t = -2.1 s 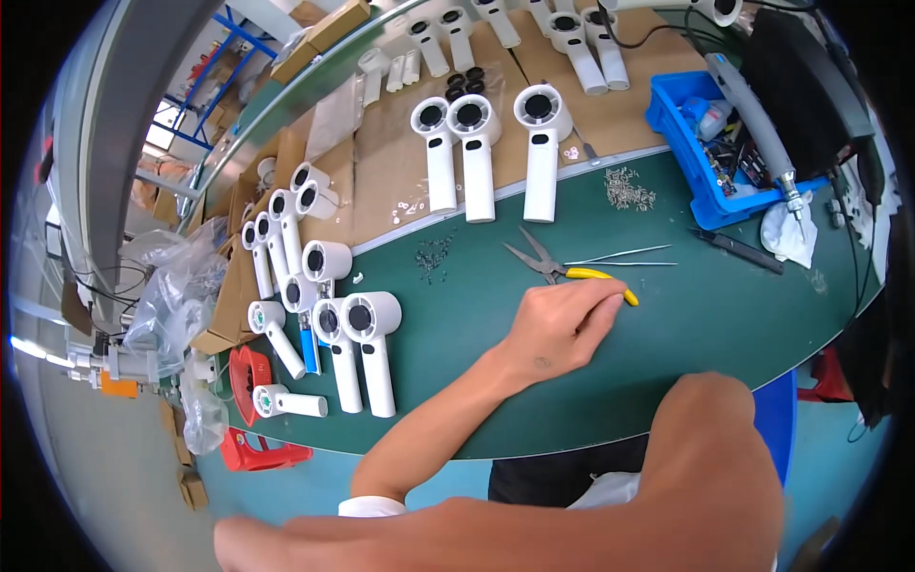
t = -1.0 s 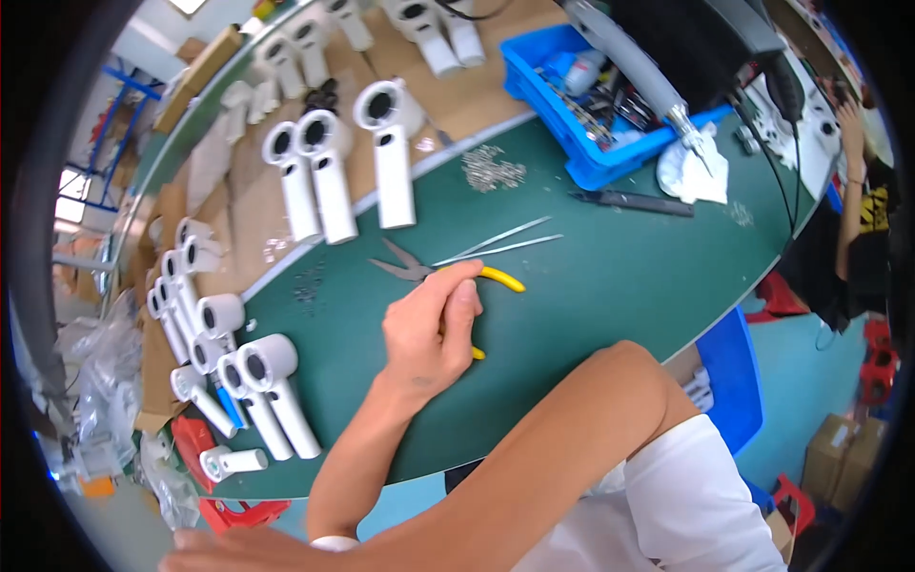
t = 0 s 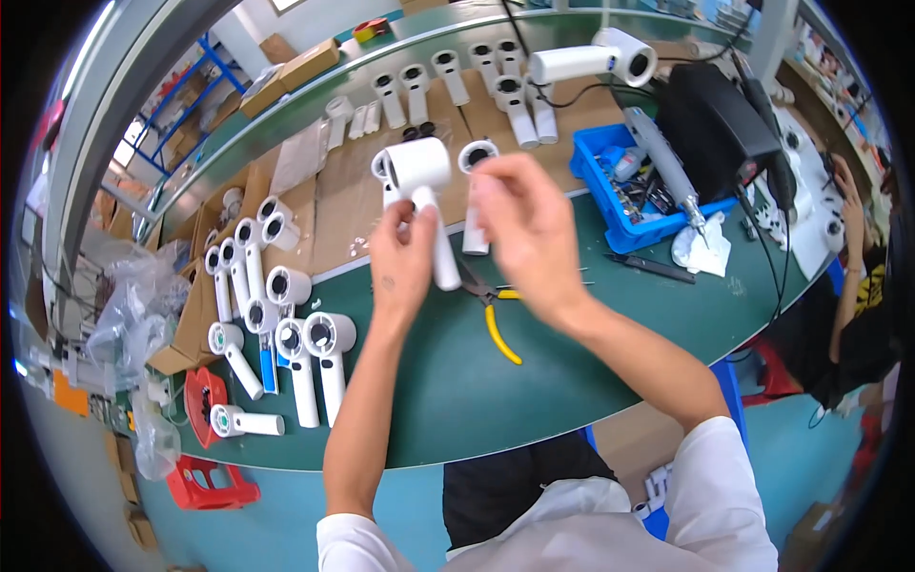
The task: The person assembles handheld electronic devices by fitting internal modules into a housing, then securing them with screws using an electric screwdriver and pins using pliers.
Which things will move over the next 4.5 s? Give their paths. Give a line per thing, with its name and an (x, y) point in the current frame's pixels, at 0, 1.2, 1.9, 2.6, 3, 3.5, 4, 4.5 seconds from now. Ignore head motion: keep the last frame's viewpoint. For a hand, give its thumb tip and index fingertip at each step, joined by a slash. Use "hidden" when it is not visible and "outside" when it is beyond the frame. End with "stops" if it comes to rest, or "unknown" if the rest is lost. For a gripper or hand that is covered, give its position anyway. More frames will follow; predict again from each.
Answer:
white handheld fan: (426, 200) (476, 245) (474, 245) (475, 244) (474, 245) (471, 254) stops
white fan handle cover: (440, 246) (489, 287) (489, 288) (489, 286) (488, 287) (484, 299) stops
left hand: (431, 213)/(425, 210) (462, 273)/(462, 256) (471, 277)/(459, 254) (469, 274)/(461, 255) (467, 275)/(459, 256) (462, 285)/(452, 259) (465, 295)/(449, 263) (468, 287)/(460, 260)
right hand: (480, 186)/(474, 183) (502, 240)/(467, 250) (486, 259)/(461, 254) (485, 266)/(460, 248) (488, 260)/(464, 249) (501, 254)/(460, 259) (504, 257)/(463, 270) (509, 254)/(468, 266)

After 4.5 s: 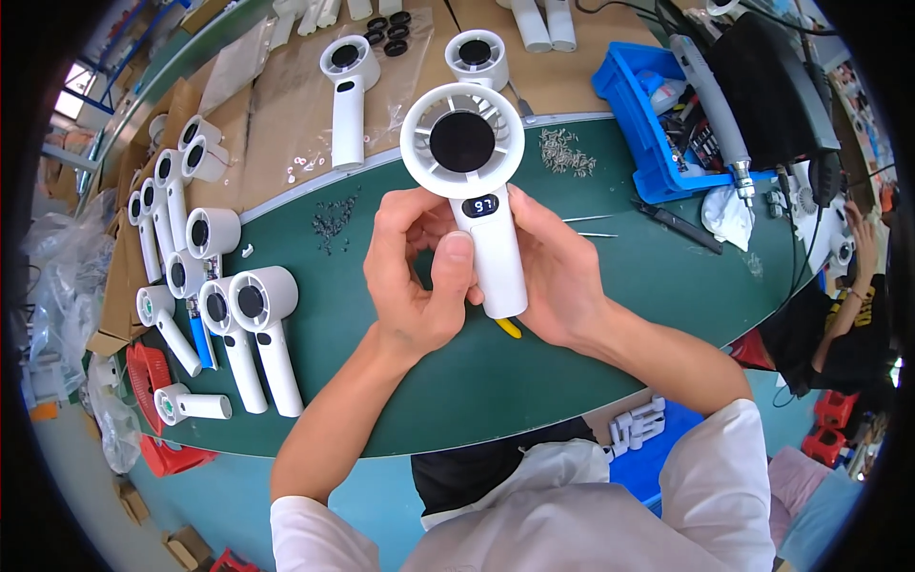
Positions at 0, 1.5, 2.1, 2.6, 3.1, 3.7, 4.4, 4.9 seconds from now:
white handheld fan: (475, 189) (479, 187) (360, 248) (343, 264) (368, 258) (352, 250) (369, 252) (365, 246)
gray electric screwdriver: (713, 107) (697, 102) (696, 118) (697, 109) stops
small white adhesive pad: hidden (381, 262) (311, 270) (419, 269) (476, 275) (476, 272) (478, 277) (490, 284)
left hand: (459, 237)/(448, 195) (447, 243)/(394, 195) (375, 240)/(321, 208) (450, 277)/(414, 201) (471, 269)/(470, 212) (472, 277)/(473, 213) (471, 267)/(471, 215) (460, 255)/(477, 228)
right hand: (523, 191)/(457, 202) (707, 123)/(725, 110) (711, 145)/(732, 125) (530, 243)/(526, 150) (473, 313)/(486, 261) (479, 316)/(504, 269) (479, 316)/(486, 264) (491, 267)/(508, 267)

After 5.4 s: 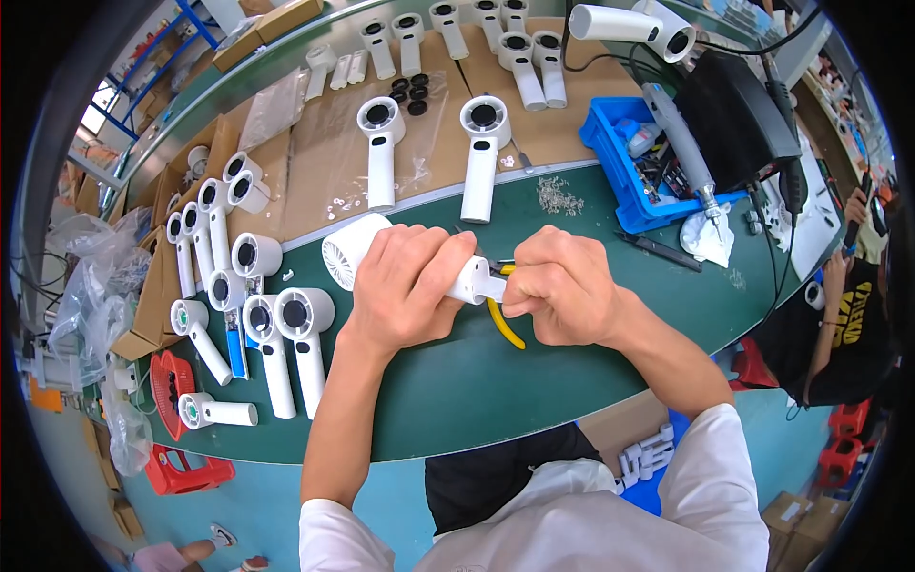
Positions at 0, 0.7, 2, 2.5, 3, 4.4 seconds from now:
white handheld fan: (392, 262) (388, 264) (482, 312) (480, 311) (485, 306) (428, 301)
gray electric screwdriver: (682, 144) (682, 144) (682, 144) (682, 144) (682, 144) (736, 130)
small white adhesive pad: (495, 289) (511, 311) (606, 403) (572, 411) hidden hidden
left hand: (466, 268)/(470, 241) (459, 272)/(476, 251) (496, 314)/(494, 267) (485, 312)/(495, 264) (517, 325)/(504, 273) (511, 319)/(498, 270)
right hand: (504, 291)/(521, 283) (529, 300)/(541, 305) (604, 403)/(619, 400) (571, 412)/(578, 410) (556, 421)/(558, 412) (860, 170)/(698, 1)

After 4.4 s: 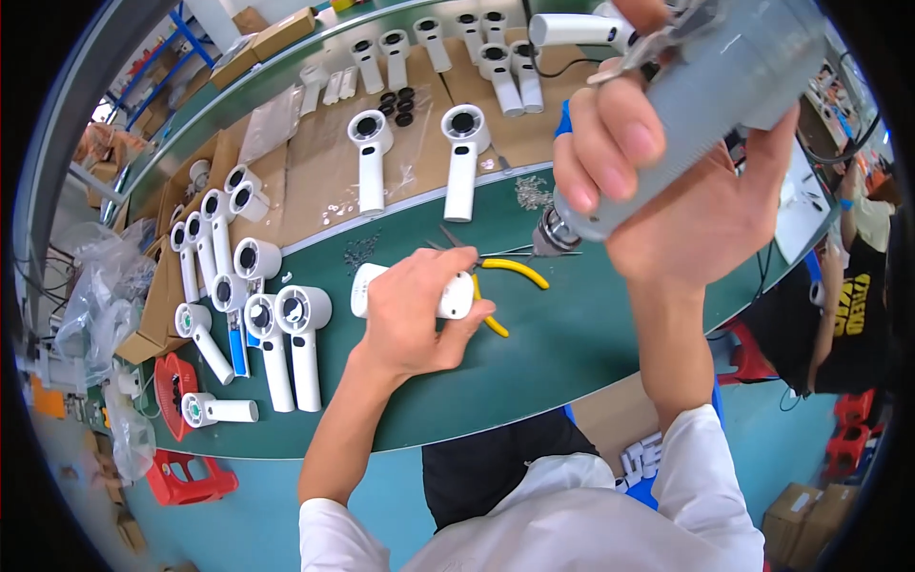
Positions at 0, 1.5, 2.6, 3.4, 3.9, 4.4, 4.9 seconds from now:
white handheld fan: (407, 292) (398, 300) (399, 302) (401, 317) (404, 352) (407, 387) (410, 421)
gray electric screwdriver: (693, 114) (655, 188) (659, 235) (628, 184) (604, 191) (585, 197) (569, 202)
left hand: (486, 307)/(468, 259) (476, 289)/(457, 265) (468, 266)/(456, 267) (454, 293)/(443, 288) unknown
right hand: (793, 114)/outside (738, 177)/(622, 126) (747, 210)/(610, 212) (733, 177)/(640, 141) unknown

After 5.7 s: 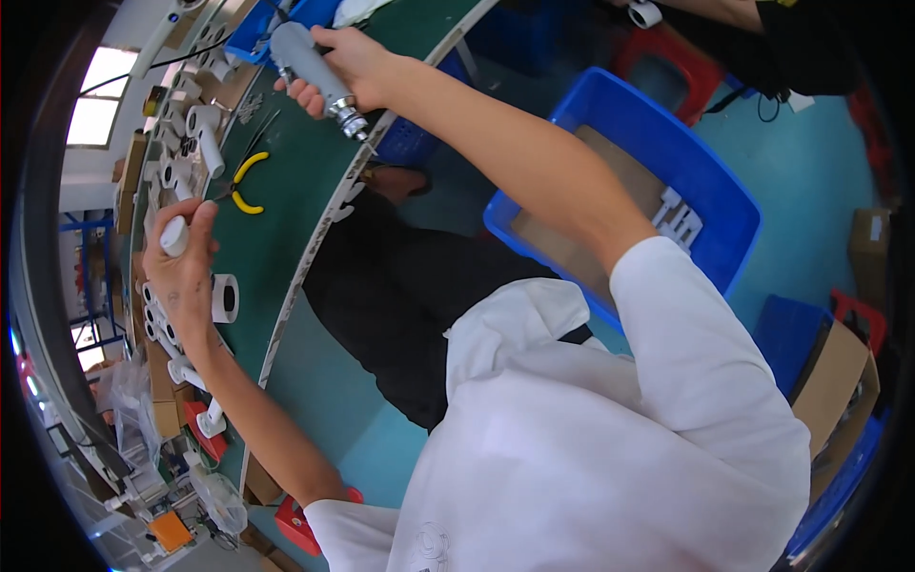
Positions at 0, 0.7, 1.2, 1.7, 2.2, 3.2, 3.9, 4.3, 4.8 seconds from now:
white handheld fan: (197, 272) (187, 226) (179, 225) (193, 222) (193, 266) (153, 250) (161, 156) (166, 203) (173, 208)
gray electric screwdriver: (315, 74) (328, 80) (279, 126) (291, 105) (294, 4) outside stops
white fan handle cover: hidden hidden hidden hidden hidden hidden (183, 172) (187, 223) (196, 222)
left hand: (208, 204)/(203, 207) (211, 194)/(206, 198) (194, 197)/(189, 201) (208, 197)/(199, 197) (210, 226)/(209, 210) (158, 217)/(151, 215) (164, 231)/(183, 219) (175, 236)/(192, 212) (188, 234)/(215, 214)
right hand: (312, 31)/(276, 90) (317, 32)/(287, 95) (255, 123)/(267, 137) (275, 100)/(281, 129) (270, 8)/outside (214, 77)/(230, 80) (157, 173)/(163, 164) (177, 213)/(176, 204) (188, 223)/(179, 219)

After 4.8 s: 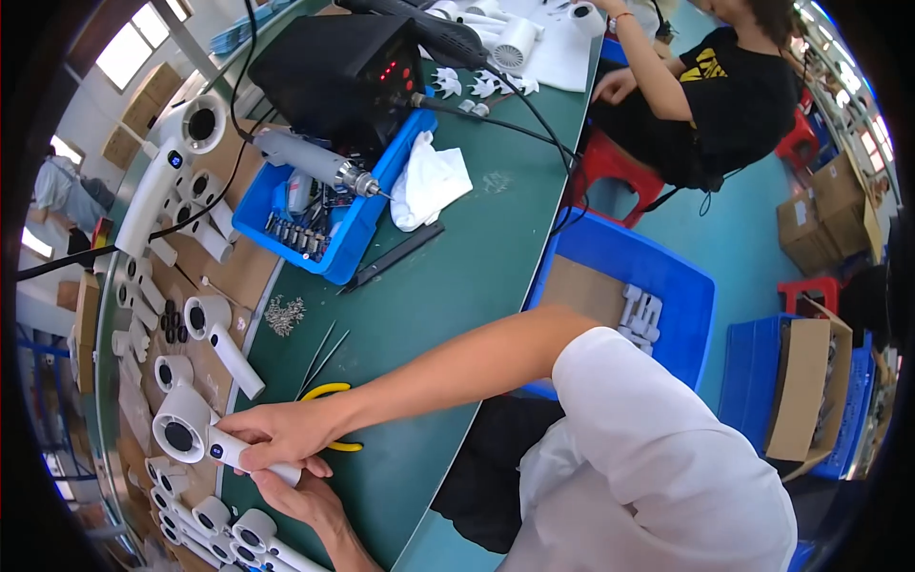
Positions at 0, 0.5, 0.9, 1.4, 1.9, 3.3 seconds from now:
white handheld fan: (212, 440) (228, 435) (233, 436) (230, 379) (262, 388) (254, 449)
white fan handle cover: (252, 458) (254, 463) (265, 469) (254, 449) (275, 449) hidden
left hand: (250, 475)/(265, 441) (252, 458)/(231, 444) (250, 458)/(247, 436) (258, 442)/(241, 440) (279, 441)/(256, 440) (268, 459)/(244, 432)
right hand: (250, 465)/(222, 453) (223, 449)/(197, 400) (223, 437)/(197, 398) (215, 364)/(197, 318) (232, 325)/(202, 344) (270, 459)/(205, 410)

